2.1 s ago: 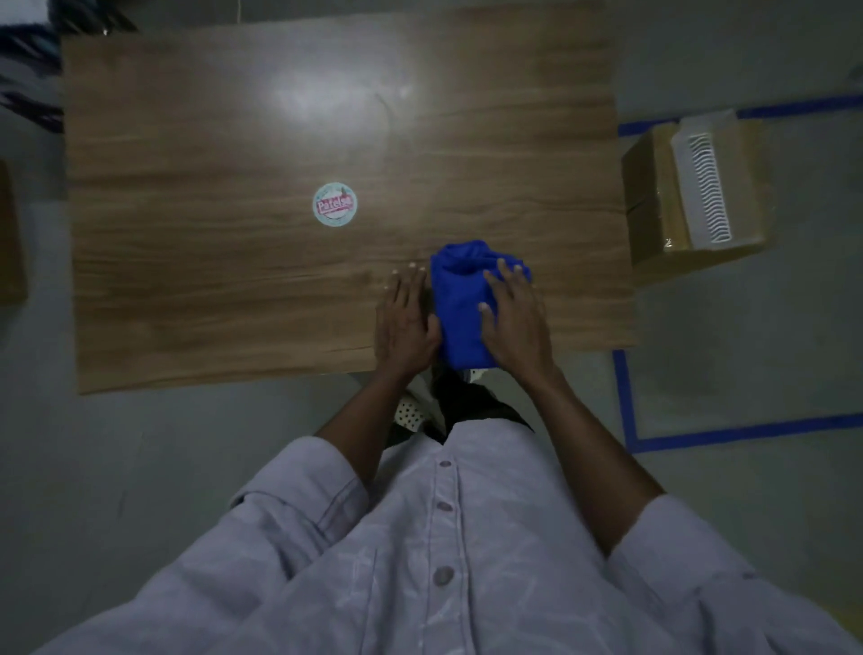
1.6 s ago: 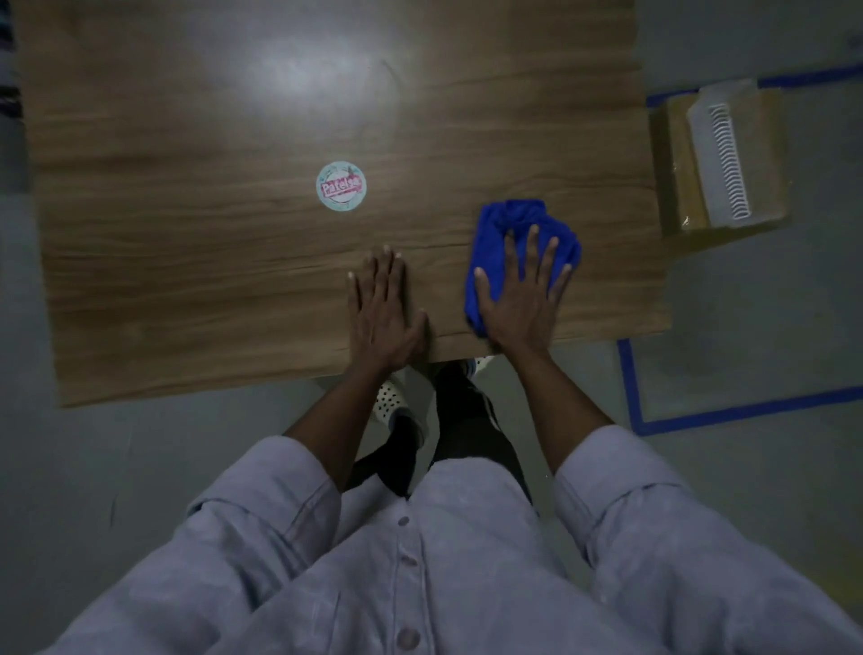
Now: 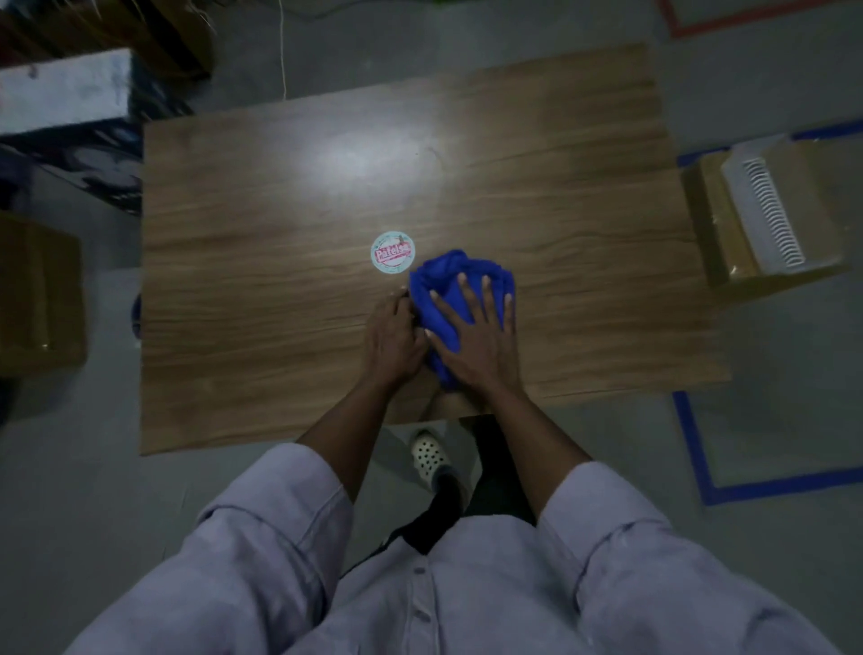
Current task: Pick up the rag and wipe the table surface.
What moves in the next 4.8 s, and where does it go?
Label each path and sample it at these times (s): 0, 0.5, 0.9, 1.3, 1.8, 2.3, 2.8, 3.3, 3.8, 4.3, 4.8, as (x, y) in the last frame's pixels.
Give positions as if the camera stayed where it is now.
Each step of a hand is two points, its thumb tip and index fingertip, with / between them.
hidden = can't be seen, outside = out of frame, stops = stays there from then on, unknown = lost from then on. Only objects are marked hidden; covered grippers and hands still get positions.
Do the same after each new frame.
blue cloth rag: (461, 311) (492, 226) (529, 239) (478, 235) (466, 184) (484, 148) (525, 140) (480, 155) (508, 127) (444, 92) (446, 112)
left hand: (420, 328)/(412, 312) (433, 256)/(420, 227) (422, 214)/(407, 185) (421, 219)/(404, 185) (422, 216)/(403, 182) (424, 218)/(404, 180) (421, 172)/(413, 169) (472, 161)/(463, 130) (506, 140)/(507, 103) (451, 92)/(430, 74) (487, 114)/(483, 84)
right hand: (431, 333)/(443, 293) (453, 243)/(473, 207) (493, 258)/(510, 221) (449, 253)/(460, 215) (434, 202)/(449, 167) (449, 167)/(467, 133) (487, 155)/(511, 124) (472, 177)/(491, 135) (504, 183)/(523, 134) (463, 100)/(453, 74) (501, 130)/(501, 111)

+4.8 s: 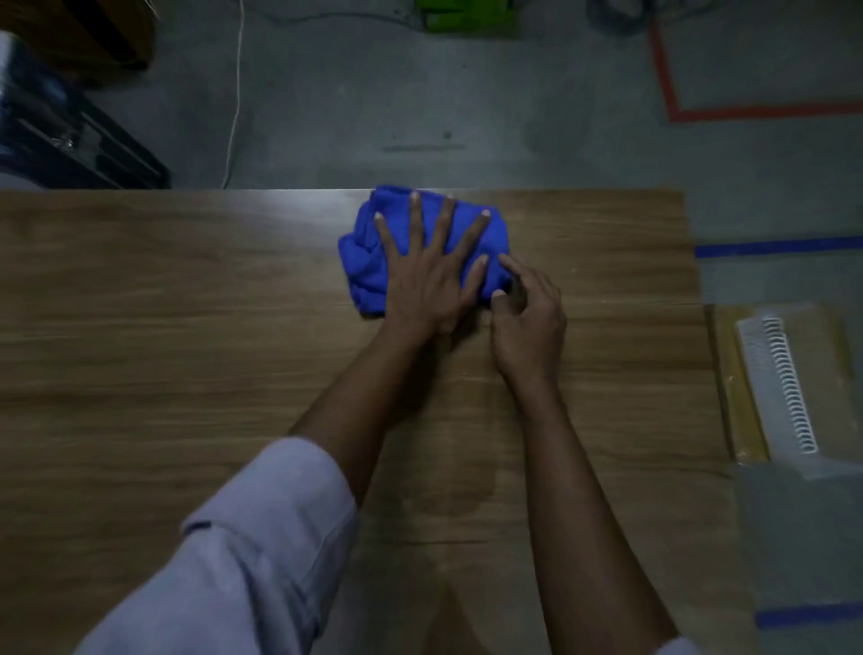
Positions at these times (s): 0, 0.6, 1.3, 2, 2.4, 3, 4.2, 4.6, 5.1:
blue cloth rag: (423, 251) (459, 282) (419, 251) (458, 328) (414, 350) (451, 407) (481, 520) (429, 625) (392, 635)
left hand: (479, 260)/(478, 216) (512, 297)/(512, 258) (349, 285)/(327, 251) (337, 312)/(326, 286) (347, 320)/(323, 282) (349, 430)/(331, 379) (326, 591)/(308, 510) (316, 648)/(301, 544) outside/(296, 568)
right hand: (498, 298)/(499, 265) (502, 263)/(510, 241) (366, 264)/(378, 216) (409, 341)/(419, 285) (363, 365)/(369, 311) (397, 418)/(417, 357) (420, 518)/(451, 455) (367, 638)/(389, 562) (335, 648)/(346, 581)

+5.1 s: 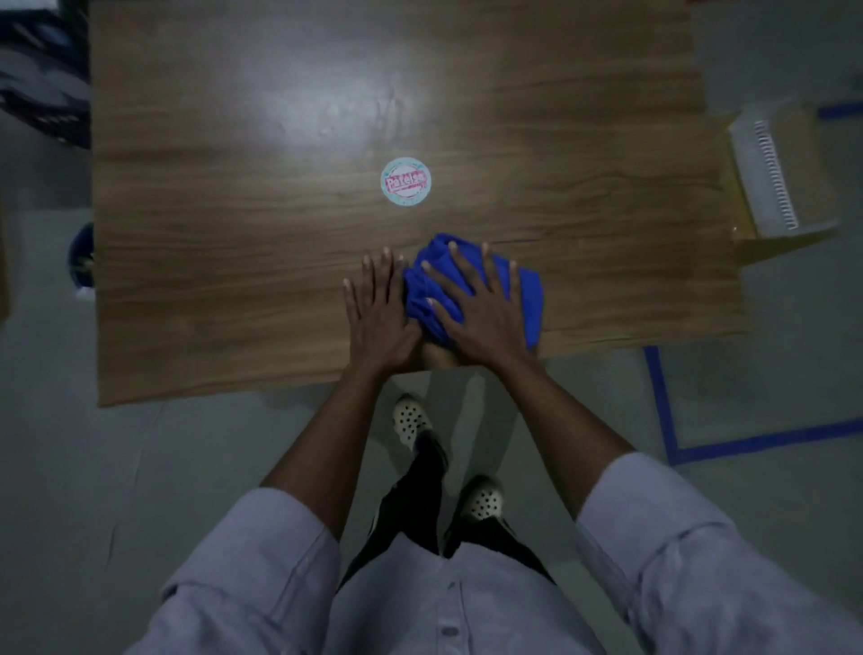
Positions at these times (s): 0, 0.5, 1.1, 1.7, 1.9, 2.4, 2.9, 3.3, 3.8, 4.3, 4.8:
blue cloth rag: (473, 294) (476, 314) (499, 355) (521, 216) (535, 137) (508, 29) (479, 45) (516, 65) (474, 109) (508, 85) (487, 233)
left hand: (419, 312)/(396, 260) (419, 352)/(401, 301) (420, 393)/(419, 332) (445, 277)/(440, 260) (435, 191)/(432, 182) (418, 57)/(418, 28) (424, 81)/(431, 16) (419, 155)/(404, 97) (418, 168)/(388, 116) (419, 157)/(411, 115) (419, 254)/(422, 230)
right hand: (433, 304)/(435, 263) (437, 323)/(430, 288) (461, 362)/(452, 330) (543, 190)/(544, 173) (557, 90)/(552, 95) (467, 13)/outside (454, 69)/(448, 40) (516, 73)/(521, 54) (460, 124)/(455, 97) (481, 91)/(488, 75) (515, 234)/(505, 213)

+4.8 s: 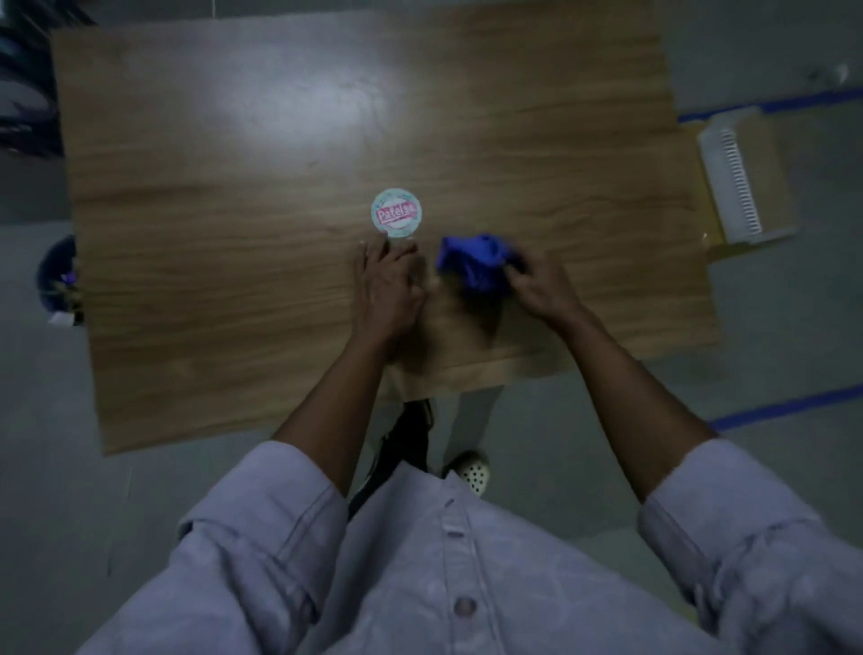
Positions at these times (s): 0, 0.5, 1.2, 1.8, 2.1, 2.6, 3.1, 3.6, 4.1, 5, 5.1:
blue cloth rag: (479, 263) (480, 282) (499, 372) (445, 346) (435, 348) (431, 256) (483, 288) (448, 306) (370, 216) (385, 169) (392, 131)
left hand: (415, 290)/(416, 262) (427, 331)/(419, 287) (426, 423)/(411, 375) (384, 382)/(380, 356) (381, 376)/(382, 325) (362, 355)/(330, 286) (338, 325)/(314, 282) (318, 310)/(300, 268) (305, 220)/(277, 181) (315, 182)/(276, 133) (316, 188)/(278, 132)
right hand: (506, 266)/(495, 243) (475, 306)/(453, 269) (487, 395)/(480, 356) (451, 333)/(466, 313) (389, 360)/(409, 316) (379, 272)/(410, 225) (438, 298)/(463, 258) (413, 329)/(427, 282) (339, 242)/(344, 198) (368, 180)/(367, 158) (374, 143)/(376, 122)

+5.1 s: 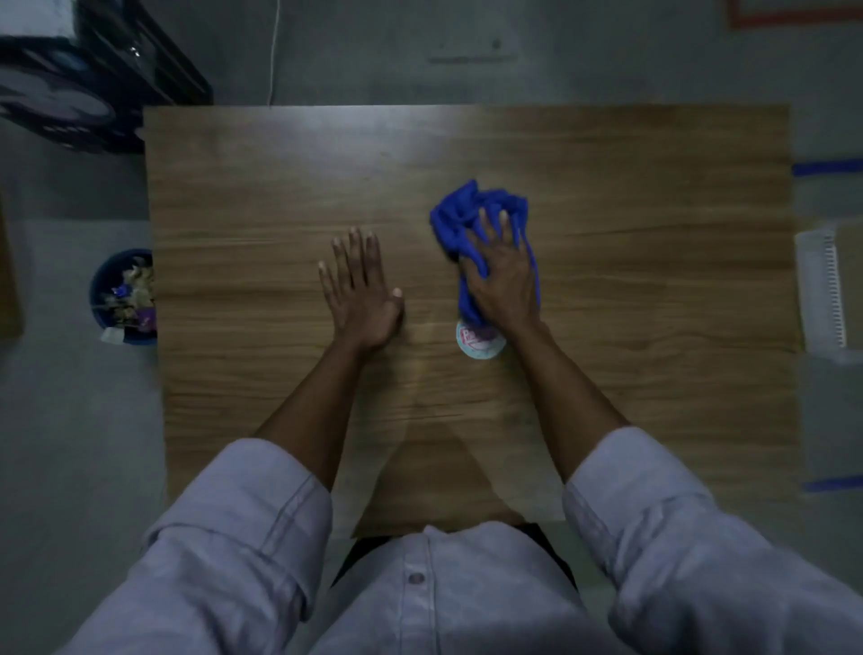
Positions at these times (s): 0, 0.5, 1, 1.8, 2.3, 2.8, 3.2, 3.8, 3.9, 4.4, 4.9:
blue cloth rag: (485, 247) (469, 289) (423, 194) (407, 220) (386, 216) (463, 263) (457, 372) (428, 392) (479, 376) (399, 441) (425, 440)
left hand: (397, 296)/(366, 237) (397, 296)/(365, 236) (396, 296)/(363, 234) (399, 295)/(365, 246) (362, 299)/(333, 256) (351, 370)/(322, 327) (335, 390)/(317, 350) (340, 419)/(317, 375) (345, 424)/(316, 375) (328, 449)/(318, 427) (352, 466)/(335, 420)
right hand: (465, 260)/(468, 232) (449, 299)/(452, 267) (402, 208)/(404, 172) (395, 241)/(380, 213) (357, 253)/(356, 206) (416, 270)/(438, 226) (432, 385)/(438, 350) (417, 406)/(416, 373) (447, 376)/(463, 343) (401, 461)/(378, 427) (432, 467)/(405, 428)

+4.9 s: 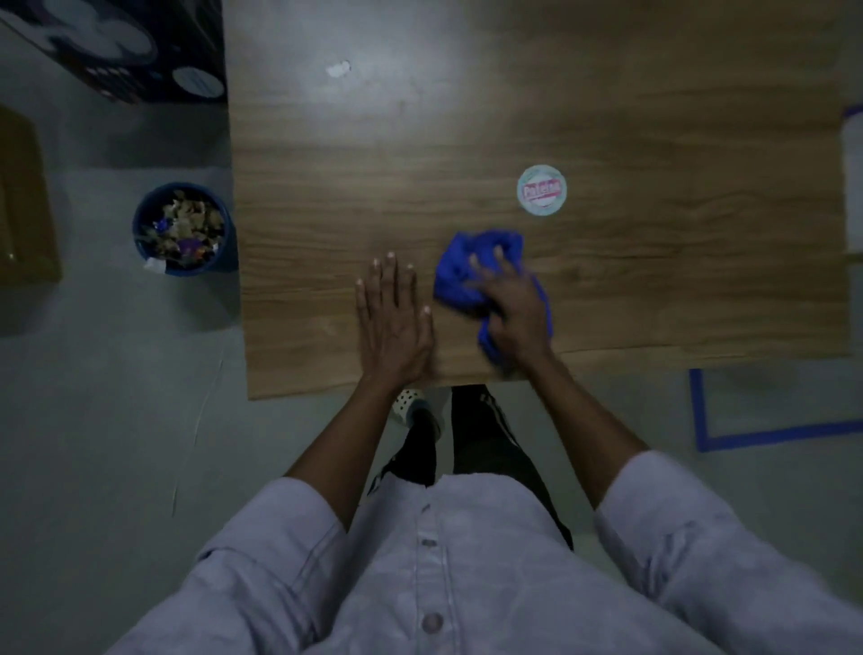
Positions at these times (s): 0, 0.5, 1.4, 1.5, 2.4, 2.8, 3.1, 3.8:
blue cloth rag: (491, 290) (498, 317) (619, 128) (627, 111) (600, 20) (551, 233) (579, 207) (568, 353)
left hand: (424, 311)/(405, 271) (425, 352)/(424, 318) (469, 141)/(467, 128) (475, 123)/(472, 101) (487, 151)/(466, 115) (496, 216)/(476, 183) (491, 282)/(473, 240) (484, 338)/(481, 309)
right hand: (498, 316)/(470, 281) (507, 344)/(479, 307) (581, 116)/(619, 102) (572, 97)/(620, 84) (597, 39)/(602, 20) (564, 247)/(541, 228) (565, 222)/(563, 204) (585, 351)/(576, 334)

